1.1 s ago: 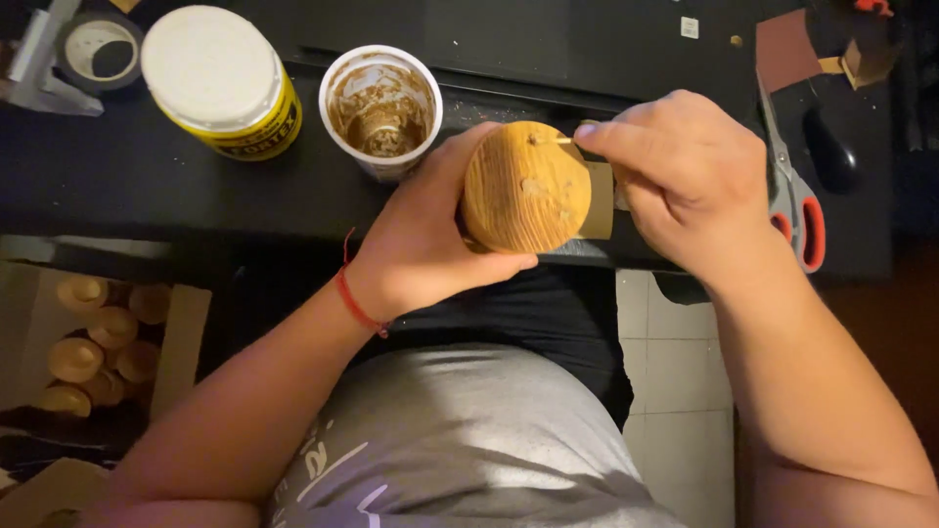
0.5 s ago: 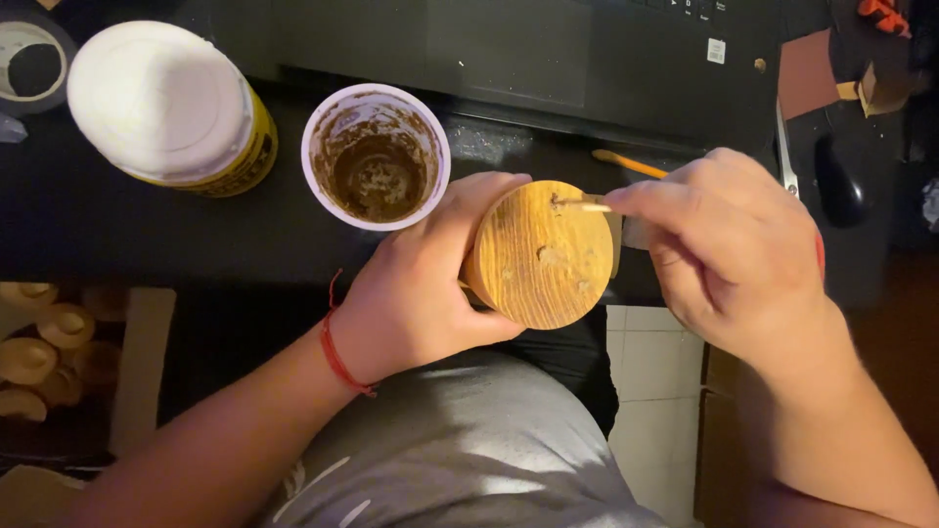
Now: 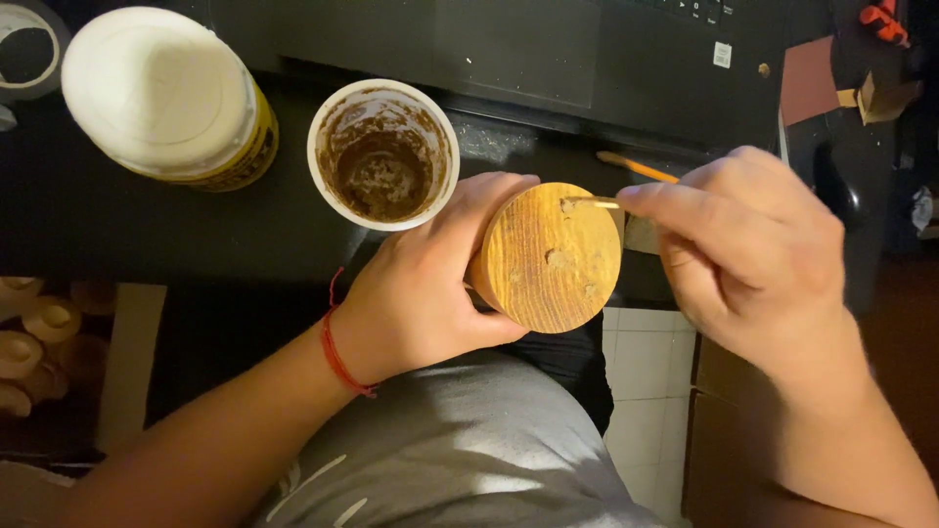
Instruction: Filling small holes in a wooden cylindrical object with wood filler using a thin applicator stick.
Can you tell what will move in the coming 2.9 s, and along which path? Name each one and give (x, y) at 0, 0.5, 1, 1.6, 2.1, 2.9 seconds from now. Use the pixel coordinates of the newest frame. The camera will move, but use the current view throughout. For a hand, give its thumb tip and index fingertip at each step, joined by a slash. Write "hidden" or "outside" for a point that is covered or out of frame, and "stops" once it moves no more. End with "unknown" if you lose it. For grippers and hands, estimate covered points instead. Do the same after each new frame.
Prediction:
thin wooden applicator stick: (597, 201) (587, 205) (591, 211) (597, 221) (629, 186) (625, 199)
right hand: (680, 196)/(631, 202) (664, 184)/(616, 186) (615, 211)/(600, 203) (604, 238)/(621, 229) (627, 181)/(635, 195) (615, 198)/(628, 202)

